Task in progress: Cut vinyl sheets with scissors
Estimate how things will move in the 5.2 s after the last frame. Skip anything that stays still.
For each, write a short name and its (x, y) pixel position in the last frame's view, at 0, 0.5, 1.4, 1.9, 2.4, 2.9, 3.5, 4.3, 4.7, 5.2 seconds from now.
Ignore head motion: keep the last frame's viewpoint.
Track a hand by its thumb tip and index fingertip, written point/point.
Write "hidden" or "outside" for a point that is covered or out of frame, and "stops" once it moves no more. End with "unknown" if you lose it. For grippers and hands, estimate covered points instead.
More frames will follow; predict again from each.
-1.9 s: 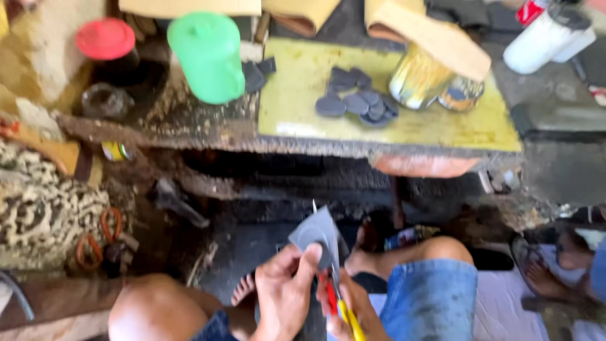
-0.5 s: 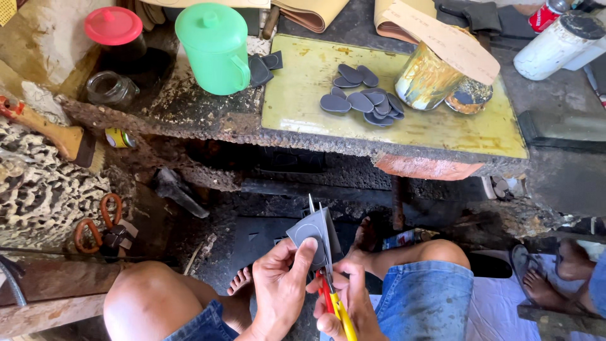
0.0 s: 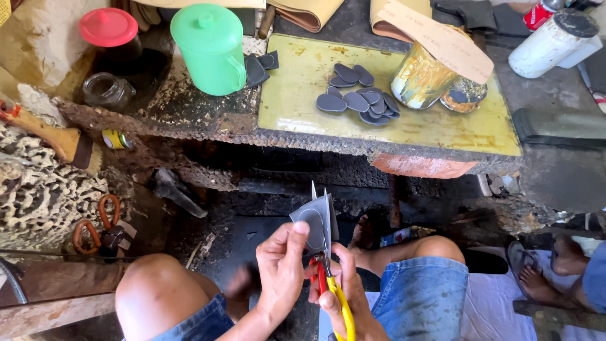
scissors with red and yellow handles: (327, 260) (331, 197) (352, 169) (343, 164) (317, 212) (348, 195) (358, 176) (353, 177) (355, 179) (353, 185)
dark grey vinyl piece with oval outline: (312, 224) (316, 167) (342, 123) (332, 132) (296, 179) (333, 153) (350, 132) (344, 142) (346, 143) (341, 146)
left hand: (302, 226)/(305, 248) (249, 165)/(248, 155) (313, 115)/(313, 118) (305, 150)/(304, 136) unknown
right hand: (327, 298)/(326, 246) (319, 201)/(327, 191) (346, 172)/(341, 158) (344, 176)/(327, 169) (313, 224)/(303, 203) (362, 214)/(325, 197) (356, 194)/(337, 181) (354, 193)/(332, 192) (355, 196)/(334, 186) (353, 204)/(342, 178)

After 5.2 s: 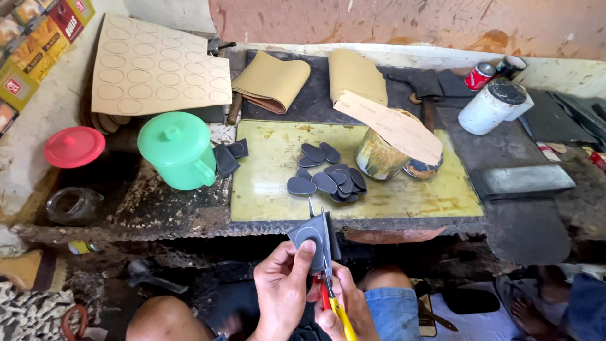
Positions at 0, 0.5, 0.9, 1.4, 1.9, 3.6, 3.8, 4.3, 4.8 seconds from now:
scissors with red and yellow handles: (328, 281) (324, 280) (323, 280) (331, 221) (337, 217) (358, 245) (356, 247) (346, 260) (327, 293)
dark grey vinyl piece with oval outline: (312, 241) (308, 240) (306, 239) (313, 170) (321, 168) (351, 202) (344, 200) (334, 216) (312, 249)
left hand: (309, 246)/(306, 270) (304, 245)/(303, 270) (303, 244)/(301, 266) (310, 174)/(297, 207) (316, 171)/(304, 203) unknown
right hand: (327, 316)/(318, 267) (325, 319)/(314, 265) (322, 313)/(307, 281) (327, 248)/(311, 231) (336, 242)/(313, 223) (366, 271)/(336, 237) (363, 271)/(333, 237) (355, 290)/(324, 250) (329, 329)/(308, 295)

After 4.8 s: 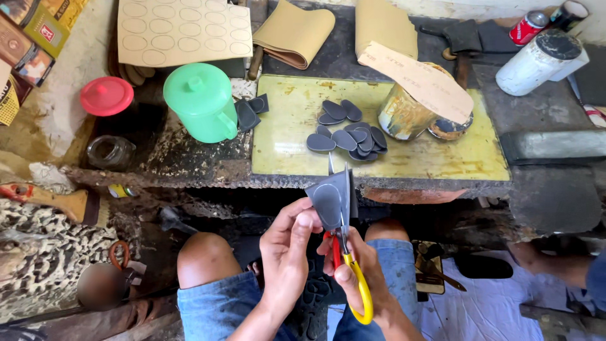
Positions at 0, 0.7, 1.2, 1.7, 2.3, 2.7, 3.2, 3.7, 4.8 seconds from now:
scissors with red and yellow handles: (343, 242) (341, 254) (337, 255) (367, 191) (364, 187) (369, 186) (363, 248) (341, 261) (339, 274)
dark grey vinyl piece with oval outline: (330, 201) (324, 212) (319, 216) (362, 140) (358, 137) (361, 136) (356, 210) (329, 227) (323, 239)
left hand: (304, 218)/(314, 202) (321, 213)/(322, 235) (315, 220)/(319, 227) (281, 120)/(301, 89) (254, 107)/(282, 77) (267, 104)/(297, 77) (291, 216)/(311, 205) (306, 234)/(310, 233) (316, 243)/(324, 249)
right hand: (343, 271)/(324, 243) (337, 279)/(325, 256) (325, 286)/(338, 245) (359, 223)/(372, 172) (360, 213)/(370, 173) (366, 221)/(372, 171) (354, 273)/(360, 229) (342, 297)/(342, 244) (340, 307)/(336, 253)

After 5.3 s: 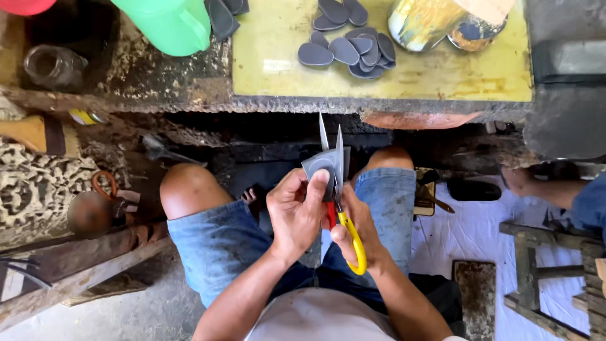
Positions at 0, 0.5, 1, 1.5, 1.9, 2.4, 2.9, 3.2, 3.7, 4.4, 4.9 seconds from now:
left hand: (319, 173)/(322, 182) (328, 162)/(330, 164) (329, 166)/(331, 171) (331, 165)/(329, 186) (335, 171)/(335, 181) (329, 172)/(337, 182) (331, 172)/(335, 177) (323, 167)/(324, 178) (324, 173)/(326, 192) (321, 173)/(324, 190) (323, 183)/(323, 208)
right hand: (334, 238)/(321, 203) (340, 216)/(342, 196) (341, 231)/(331, 209) (355, 228)/(333, 208) (347, 238)/(328, 200) (338, 243)/(325, 204) (332, 235)/(329, 211) (347, 236)/(323, 202) (346, 236)/(321, 198) (344, 239)/(321, 207) (342, 242)/(323, 204)

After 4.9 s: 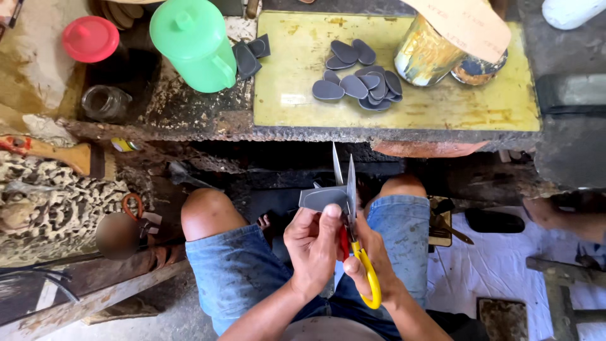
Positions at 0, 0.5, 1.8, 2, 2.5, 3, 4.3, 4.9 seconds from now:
left hand: (333, 209)/(333, 233) (336, 197)/(335, 217) (327, 196)/(333, 206) (329, 196)/(332, 209) (328, 198)/(330, 208) (329, 196)/(333, 208) (330, 199)/(334, 208) (338, 210)/(335, 214)
right hand: (351, 264)/(333, 229) (358, 257)/(337, 237) (356, 265)/(333, 233) (352, 265)/(332, 230) (350, 270)/(334, 238) (351, 270)/(333, 240) (350, 268)/(331, 235) (350, 273)/(337, 249)

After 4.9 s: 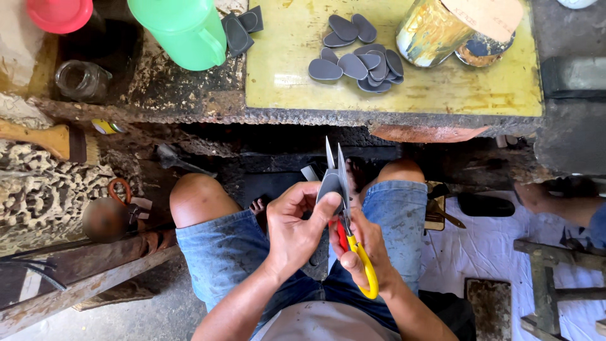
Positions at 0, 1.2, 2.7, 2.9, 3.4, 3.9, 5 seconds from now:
scissors with red and yellow handles: (346, 224) (351, 220) (340, 218) (339, 220) (342, 231) (367, 221) (360, 216)
dark grey vinyl piece with oval outline: (329, 191) (329, 197) (313, 194) (311, 191) (308, 188) (328, 163) (334, 90)
small dark vinyl square with oval outline: (251, 20) (251, 20) (251, 20) (251, 20) (251, 20) (251, 20) (295, 40)
left hand: (334, 196)/(331, 199) (350, 204)/(349, 212) (325, 192)/(332, 215) (330, 193)/(331, 204) (318, 195)/(320, 193) (334, 168)/(332, 175) (297, 46)/(294, 35)
right hand: (346, 260)/(333, 235) (354, 259)/(339, 221) (336, 256)/(325, 226) (339, 263)/(319, 227) (343, 271)/(325, 232) (361, 248)/(353, 233) (364, 239)/(344, 219)

